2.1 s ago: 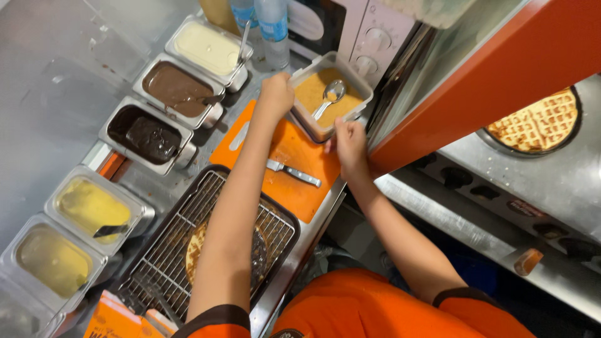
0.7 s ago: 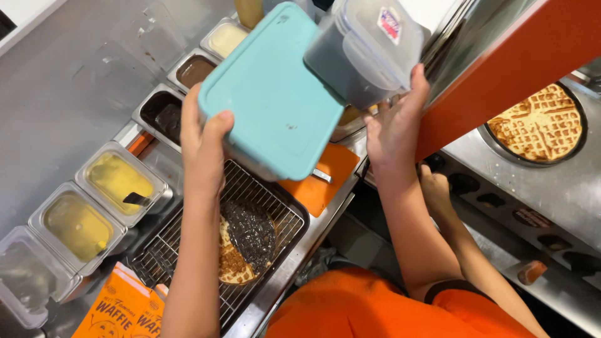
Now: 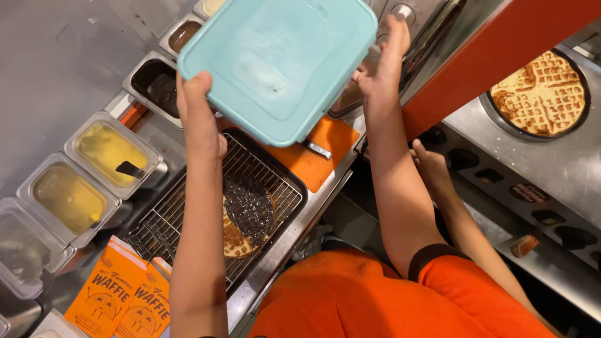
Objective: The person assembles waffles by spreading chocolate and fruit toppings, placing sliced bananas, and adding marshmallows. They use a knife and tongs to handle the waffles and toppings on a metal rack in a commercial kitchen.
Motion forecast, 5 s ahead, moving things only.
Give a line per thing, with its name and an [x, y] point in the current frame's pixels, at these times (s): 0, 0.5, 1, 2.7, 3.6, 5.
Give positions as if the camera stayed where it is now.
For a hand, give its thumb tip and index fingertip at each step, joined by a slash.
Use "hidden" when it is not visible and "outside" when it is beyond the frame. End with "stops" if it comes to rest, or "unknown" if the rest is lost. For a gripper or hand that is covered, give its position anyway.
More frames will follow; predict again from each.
teal plastic lid: [277, 58] [233, 84] [200, 121] [177, 208] [302, 228] [282, 249]
large clear marshmallow tub: [274, 80] [236, 99] [209, 122] [181, 211] [291, 238] [235, 213]
small gray lidded container: [355, 14] [345, 30] [309, 45] hidden hidden hidden
left hand: [202, 71]/[196, 43] [157, 122]/[167, 104] [129, 180]/[141, 148] [107, 315]/[106, 267] [194, 280]/[185, 278] outside/[164, 302]
right hand: [389, 28]/[398, 24] [326, 53]/[381, 6] [327, 54]/[339, 17] [339, 18]/[330, 8] [326, 187]/[310, 173] [284, 190]/[262, 175]

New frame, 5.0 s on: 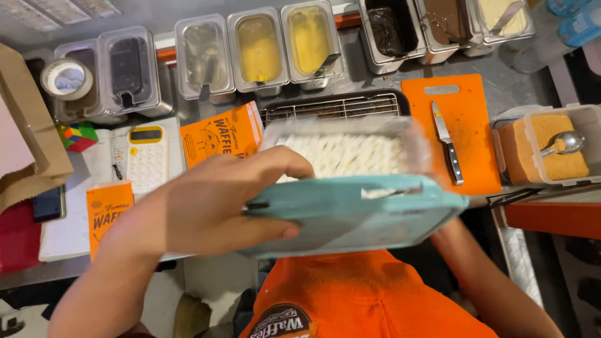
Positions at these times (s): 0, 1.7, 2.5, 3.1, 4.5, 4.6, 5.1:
teal plastic lid: [352, 214] [279, 59] stops
large clear marshmallow tub: [343, 155] [234, 23] stops
left hand: [295, 228]/[305, 178] [182, 97]/[173, 79] [409, 208]/[417, 202] [454, 256]/[459, 248] [405, 184]/[418, 159] [398, 168]/[400, 138] [320, 101]/[375, 90]

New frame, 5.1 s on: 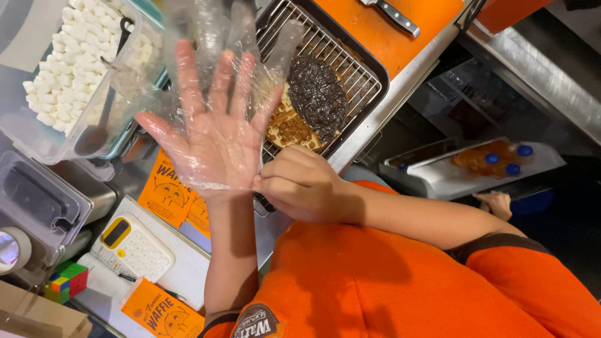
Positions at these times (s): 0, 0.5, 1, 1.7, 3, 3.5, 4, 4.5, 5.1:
black plastic spoon: [106, 96] [110, 90] [114, 85] [111, 37] hidden [328, 58] [339, 70] [344, 54] [365, 71]
scoop of mini marshmallows: hidden hidden hidden hidden hidden [283, 78] [298, 87] [313, 103] [297, 100]
left hand: [139, 119]/[183, 52] [19, 216]/[49, 120] outside outside [79, 125]/[56, 98] [304, 120]/[270, 62] [332, 102]/[313, 88] [293, 121]/[267, 102] [280, 108]/[281, 108]
right hand: [258, 187]/[262, 182] [225, 230]/[203, 225] [87, 76]/[81, 75] [97, 63]/[100, 62] unknown

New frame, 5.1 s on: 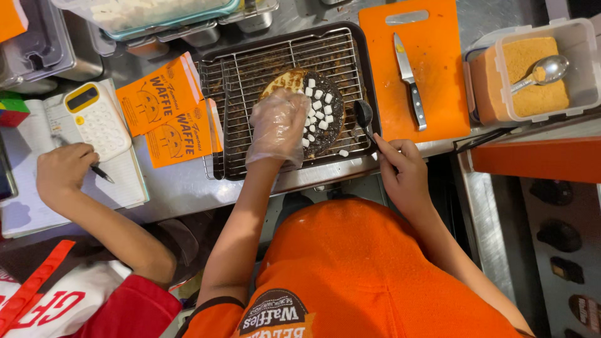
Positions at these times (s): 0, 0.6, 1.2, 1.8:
black plastic spoon: [367, 126] [371, 145] [372, 142] [333, 98]
left hand: [302, 105]/[300, 105] [335, 147]/[334, 143] [340, 142]/[333, 141] [298, 89]/[298, 85]
right hand: [383, 155]/[376, 135] [386, 170]/[381, 151] [388, 166]/[382, 148] [355, 129]/[345, 106]

